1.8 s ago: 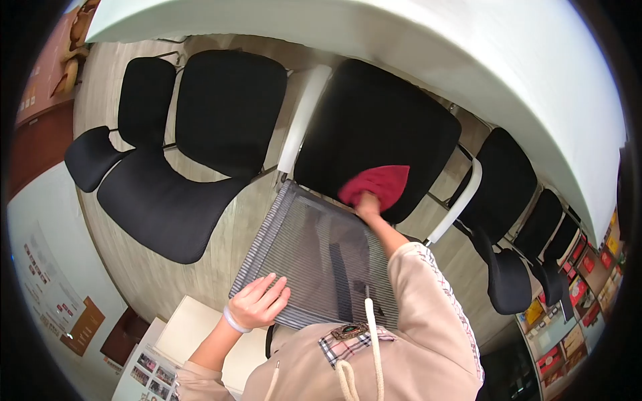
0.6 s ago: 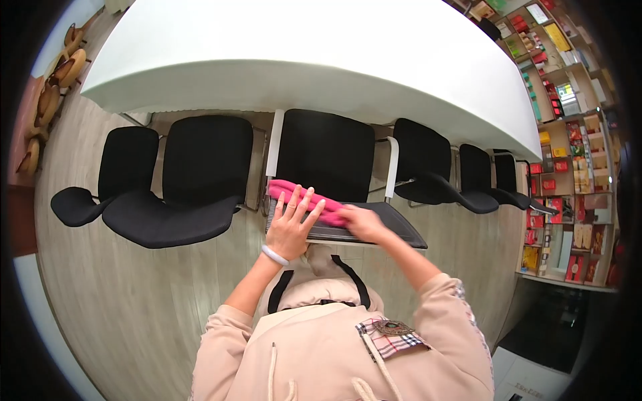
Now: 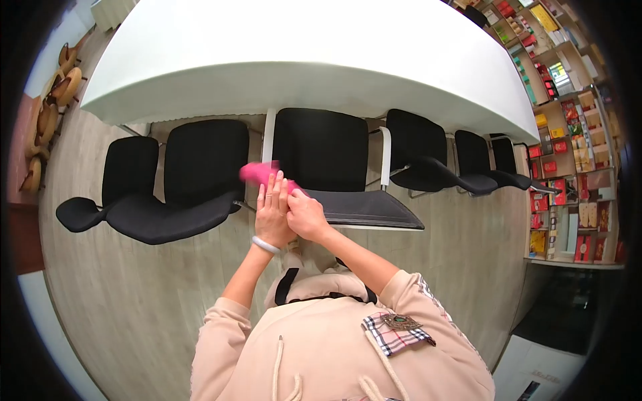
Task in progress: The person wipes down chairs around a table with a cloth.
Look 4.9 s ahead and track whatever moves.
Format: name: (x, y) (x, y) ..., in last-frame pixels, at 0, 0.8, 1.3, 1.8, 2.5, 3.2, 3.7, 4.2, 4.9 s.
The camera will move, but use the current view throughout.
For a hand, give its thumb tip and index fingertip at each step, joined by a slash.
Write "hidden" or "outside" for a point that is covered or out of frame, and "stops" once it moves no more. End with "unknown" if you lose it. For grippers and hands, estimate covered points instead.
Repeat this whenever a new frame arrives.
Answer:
pink cleaning cloth: (267, 176) (434, 252) (425, 238) (473, 212) (453, 182) (445, 174) (430, 184) (422, 184) (429, 187)
left hand: (298, 209)/(286, 178) (340, 228)/(356, 203) (405, 233)/(412, 233) (464, 188)/(463, 192) (461, 203)/(455, 190) (466, 198)/(463, 196) (441, 192)/(437, 189) (444, 190)/(442, 191) (446, 189)/(443, 191)
right hand: (289, 210)/(290, 205) (433, 247)/(429, 239) (420, 261)/(414, 255) (484, 221)/(481, 209) (470, 184)/(470, 180) (464, 180)/(459, 176) (430, 191)/(428, 189) stops

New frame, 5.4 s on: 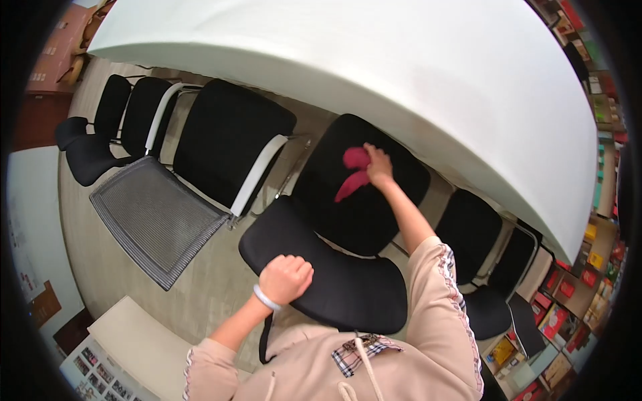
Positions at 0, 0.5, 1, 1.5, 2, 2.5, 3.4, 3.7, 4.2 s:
pink cleaning cloth: (354, 169) (315, 216) (347, 184) (400, 168) (430, 179) (365, 221) (359, 235) stops
left hand: (310, 272)/(305, 273) (302, 284)/(299, 285) (301, 285)/(298, 283) (329, 236)/(340, 215) (327, 239)/(335, 223) (330, 260)/(333, 240) (307, 310)/(304, 290) (298, 315)/(294, 306) (287, 320)/(284, 316)
right hand: (371, 165)/(367, 146) (317, 230)/(306, 225) (343, 208)/(335, 198) (381, 182)/(380, 168) (418, 194)/(418, 174) (361, 245)/(350, 235) (346, 260)/(338, 246) (349, 259)/(338, 245) (354, 255)/(342, 249)

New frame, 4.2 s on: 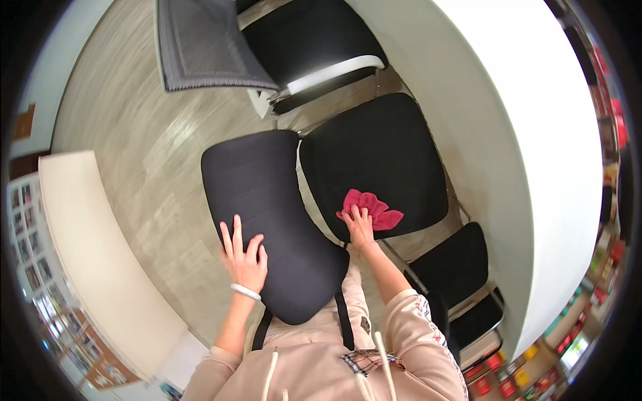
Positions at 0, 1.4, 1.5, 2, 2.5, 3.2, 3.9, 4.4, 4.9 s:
pink cleaning cloth: (370, 211) (363, 217) (408, 184) (373, 214) (432, 248) (436, 294) (410, 288) (414, 316) (373, 266)
left hand: (261, 247)/(261, 240) (259, 250)/(255, 243) (260, 248)/(257, 242) (277, 241)/(276, 238) (350, 206)/(349, 206) (405, 332)/(435, 325) (411, 336)/(410, 334) (378, 344)/(377, 344) (372, 349)/(373, 347)
right hand: (355, 226)/(348, 212) (384, 232)/(378, 222) (414, 216)/(413, 204) (392, 233)/(385, 226) (441, 249)/(443, 238) (436, 304)/(436, 296) (413, 298)/(414, 290) (408, 323)/(412, 317) (369, 289)/(373, 276)

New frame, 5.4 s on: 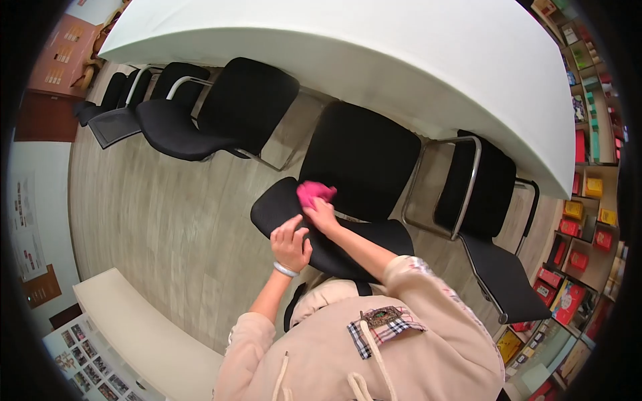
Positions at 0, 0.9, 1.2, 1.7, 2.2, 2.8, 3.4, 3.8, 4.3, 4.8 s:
pink cleaning cloth: (314, 193) (297, 218) (421, 248) (364, 238) (330, 233) (363, 141) (339, 215) (346, 131) (368, 109) (370, 180)
left hand: (308, 237)/(307, 230) (309, 255)/(300, 230) (324, 231)/(315, 214) (313, 235)/(312, 233) (306, 238)/(307, 236) (329, 250)/(323, 242) (325, 264)/(319, 258) (330, 256)/(329, 252) (326, 255)/(328, 252) (322, 262)/(324, 261)
right hand: (321, 218)/(325, 208) (306, 254)/(307, 240) (398, 264)/(406, 257) (376, 259)/(383, 248) (354, 255)/(350, 242) (374, 146)/(369, 129) (343, 213)/(337, 215) (345, 143)/(338, 129) (377, 128)/(370, 119) (391, 178)/(385, 177)

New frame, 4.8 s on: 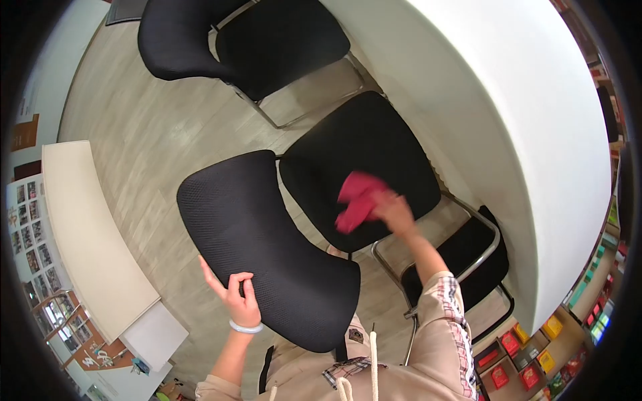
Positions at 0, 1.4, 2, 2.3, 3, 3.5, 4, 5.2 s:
pink cleaning cloth: (361, 199) (435, 178) (441, 281) (416, 365) (443, 377) (412, 381) (455, 392) (428, 326)
left hand: (247, 279)/(250, 279) (279, 259)/(293, 263) (287, 236)/(305, 238) (300, 219)/(311, 223) outside outside/(414, 398) outside/(415, 399) outside
right hand: (384, 211)/(379, 206) (422, 204)/(428, 189) (418, 303)/(434, 298) (404, 369)/(413, 364) (438, 392)/(440, 385) (426, 385)/(432, 374) (454, 397)/(453, 392) (425, 343)/(426, 335)

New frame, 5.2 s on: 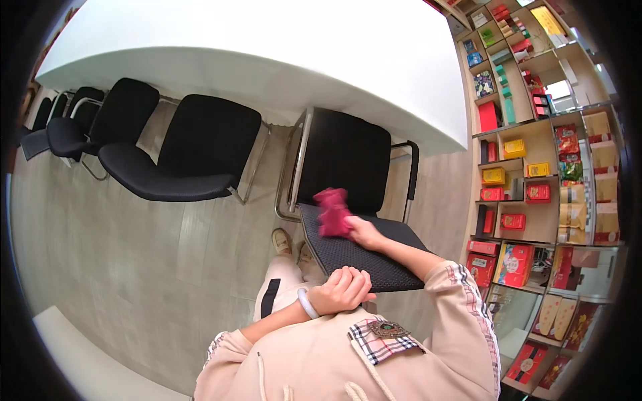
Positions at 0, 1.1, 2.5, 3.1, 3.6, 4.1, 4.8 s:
pink cleaning cloth: (333, 212) (378, 215) (352, 213) (389, 225) (426, 281) (399, 235) (388, 235)
left hand: (376, 291)/(361, 271) (363, 284)/(351, 280) (373, 291)/(359, 286) (365, 262)/(357, 268) (397, 258)/(390, 257) (413, 266)/(409, 260) (417, 268)/(416, 256)
right hand: (348, 228)/(342, 221) (380, 218)/(382, 216) (353, 216)/(350, 214) (405, 234)/(397, 234) (439, 274)/(431, 276) (392, 244)/(383, 237) (380, 240)/(375, 235)

